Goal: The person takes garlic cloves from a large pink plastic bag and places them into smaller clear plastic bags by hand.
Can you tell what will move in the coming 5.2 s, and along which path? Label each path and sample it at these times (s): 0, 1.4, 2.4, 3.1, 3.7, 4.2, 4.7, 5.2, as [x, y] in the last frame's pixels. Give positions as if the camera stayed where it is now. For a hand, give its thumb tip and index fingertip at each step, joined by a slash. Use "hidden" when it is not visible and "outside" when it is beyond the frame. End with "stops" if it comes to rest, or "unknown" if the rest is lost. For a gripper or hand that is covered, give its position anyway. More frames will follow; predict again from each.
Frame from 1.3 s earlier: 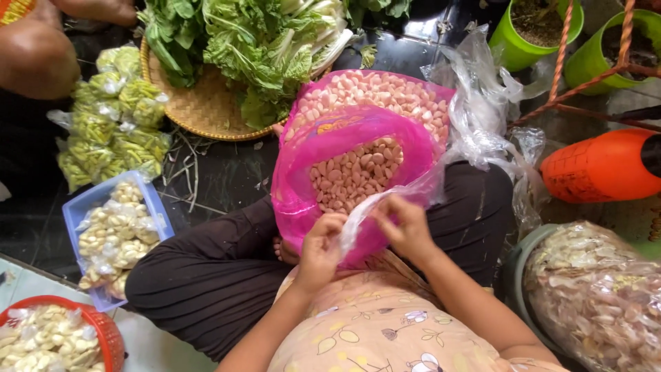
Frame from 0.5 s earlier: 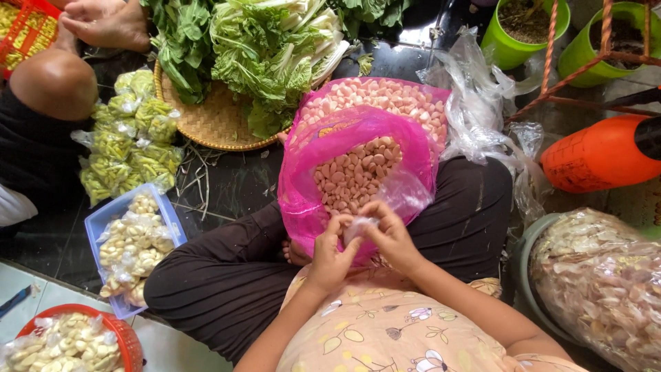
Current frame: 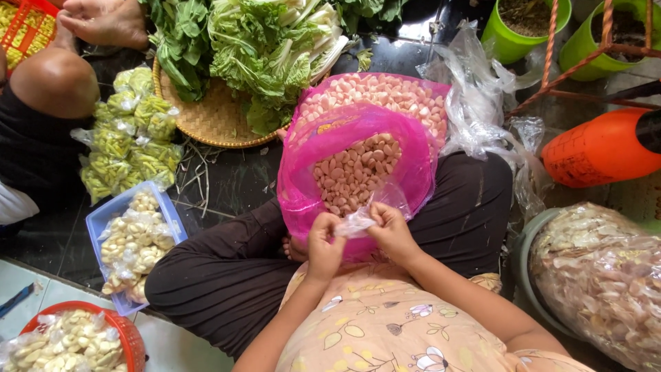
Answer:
small clear plastic bag: [367, 215] [351, 222] [352, 201] [361, 209] [305, 186] [330, 197] [348, 203] [347, 205]
handful of garlic cloves: hidden hidden hidden hidden hidden [374, 181] [368, 186] [356, 192]
left hand: [344, 228]/[340, 227] [341, 222]/[332, 220] [353, 224]/[359, 216] [347, 225]/[352, 222] [303, 202]/[305, 197] [329, 214]/[330, 213] [345, 216]/[351, 207] [356, 218]/[353, 214]
right hand: [361, 225]/[381, 224] [356, 236]/[358, 212] [358, 219]/[364, 213] [369, 218]/[366, 216] [320, 198]/[316, 165] [363, 160]/[364, 164] [367, 162]/[356, 171] [359, 169]/[351, 174]

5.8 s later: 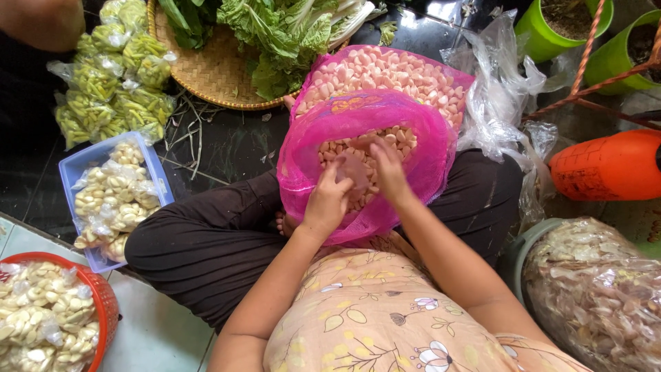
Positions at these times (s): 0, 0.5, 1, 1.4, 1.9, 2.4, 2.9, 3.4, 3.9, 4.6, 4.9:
small clear plastic bag: [353, 173] [332, 164] [342, 168] [344, 170] [339, 174] [339, 169] [337, 162] [332, 161] [336, 167] [339, 177] [339, 178]
handful of garlic cloves: hidden hidden [378, 167] [375, 160] [346, 152] hidden hidden hidden hidden hidden hidden
handful of garlic cloves: hidden hidden hidden hidden hidden hidden hidden hidden [378, 160] [358, 155] [345, 164]
left hand: [350, 191]/[353, 187] [332, 181]/[333, 171] [346, 190]/[350, 180] [348, 187]/[348, 184] [350, 189]/[350, 186] [342, 186]/[348, 185] [340, 179]/[341, 174] [334, 178]/[333, 174] [340, 185]/[340, 182] [347, 191]/[346, 189] [346, 190]/[345, 189]
right hand: [368, 148]/[353, 144] [348, 180]/[358, 157] [373, 139]/[375, 150] [389, 130]/[374, 136] [352, 146]/[342, 158] [346, 166]/[344, 144] [352, 168]/[349, 152] [345, 159]/[352, 159] [386, 130]/[373, 137] [371, 135]/[354, 135] [355, 145]/[337, 145]

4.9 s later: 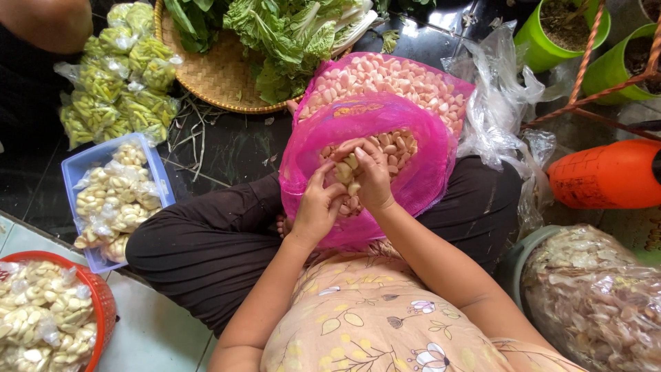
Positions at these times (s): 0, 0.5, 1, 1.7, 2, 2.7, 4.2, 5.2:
small clear plastic bag: [343, 182] [345, 183] [350, 167] [350, 253] [325, 262] [329, 266] [386, 204] [370, 236]
left hand: [349, 194]/[349, 193] [348, 196]/[350, 194] [341, 180]/[338, 174] [343, 255]/[359, 265] [329, 264]/[324, 274] [344, 263]/[343, 267] [356, 207]/[376, 230] [365, 220]/[368, 219]
right hand: [360, 150]/[342, 150] [369, 161]/[340, 149] [362, 163]/[363, 139] [449, 204]/[435, 184] [513, 151]/[515, 144] [355, 260]/[342, 225] [360, 239]/[366, 235] [379, 205]/[374, 204]

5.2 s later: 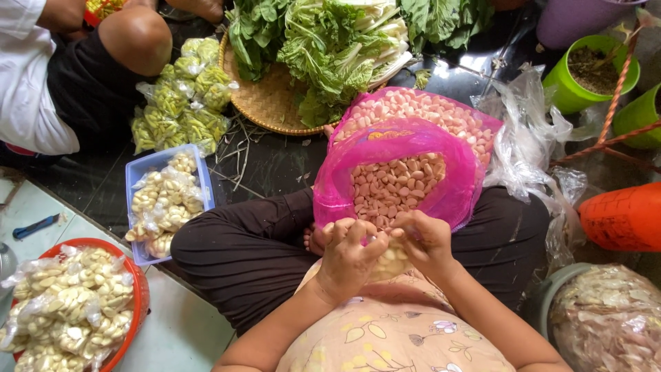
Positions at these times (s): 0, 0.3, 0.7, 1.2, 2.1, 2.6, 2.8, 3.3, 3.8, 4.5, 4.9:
small clear plastic bag: [385, 258] [378, 232] [377, 236] [377, 225] [368, 234] [179, 199] [173, 199] [173, 199] [173, 199] [173, 199] hidden
single garlic clove: hidden hidden hidden hidden hidden hidden hidden [379, 228] [387, 242] hidden hidden
left hand: [381, 242]/[384, 242] [378, 238]/[379, 242] [377, 238]/[378, 234] [371, 228]/[373, 211] [370, 231]/[370, 232] [155, 204]/[158, 208] [173, 210]/[155, 212] [383, 233]/[378, 223] [386, 235]/[390, 244] [398, 227]/[394, 206] [407, 217]/[418, 213]
right hand: [395, 229]/[391, 228] [378, 227]/[383, 219] [377, 227]/[377, 225] [377, 228]/[374, 224] [374, 230]/[366, 234] [365, 171]/[377, 166] [351, 169]/[362, 167] [388, 233]/[394, 233] [417, 245]/[414, 244] [503, 202]/[541, 178] [409, 253]/[401, 252]

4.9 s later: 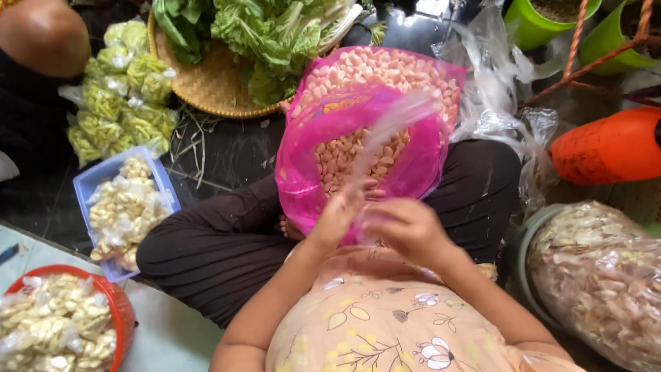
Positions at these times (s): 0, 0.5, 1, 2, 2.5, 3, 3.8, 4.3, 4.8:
large pink mesh sack of garlic: [367, 139] [367, 139] [367, 139] [367, 139] [367, 139] [367, 139] [369, 150] [342, 142] [331, 141]
small clear plastic bag: [380, 150] [325, 187] [349, 194] [353, 192] [354, 192] [349, 190] [341, 191] [317, 201] [338, 210]
left hand: [366, 191]/[379, 183] [303, 179]/[296, 171] [360, 217]/[355, 204] [343, 204]/[347, 200] [341, 208]/[341, 201] [351, 211]/[347, 215] [334, 207]/[337, 205] [316, 223]/[309, 230] [340, 227]/[336, 229]
right hand: [374, 227]/[366, 227] [394, 214]/[382, 204] [351, 210]/[355, 198] [351, 211]/[362, 197] [360, 202]/[366, 190] [362, 200]/[365, 187] [381, 195]/[370, 179] [403, 81]/[411, 83] [374, 113]/[367, 104]

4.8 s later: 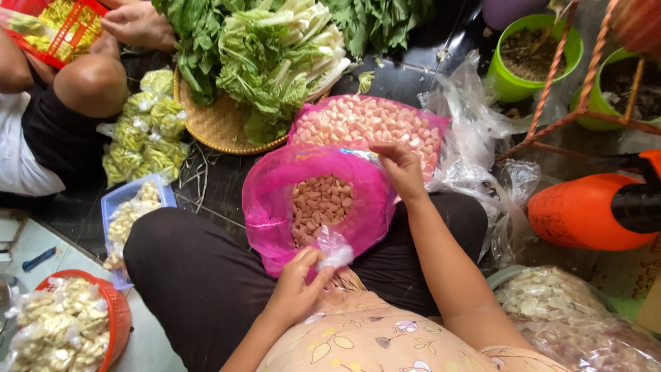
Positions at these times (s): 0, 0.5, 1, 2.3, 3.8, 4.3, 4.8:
large pink mesh sack of garlic: [339, 178] [350, 182] [364, 183] [371, 182] stops
small clear plastic bag: [333, 249] [338, 264] [362, 234] [356, 233] [341, 214] stops
left hand: [332, 266]/[329, 267] [352, 284]/[337, 263] [357, 244]/[359, 233] [344, 233]/[339, 225] [343, 231]/[344, 228] [340, 230]/[339, 225] [345, 234]/[345, 229]
right hand: [380, 155]/[373, 146] [422, 156]/[422, 145] [428, 161]/[443, 150] [368, 238]/[362, 240] [353, 188]/[365, 188] [352, 206]/[362, 193] [362, 200]/[373, 190]

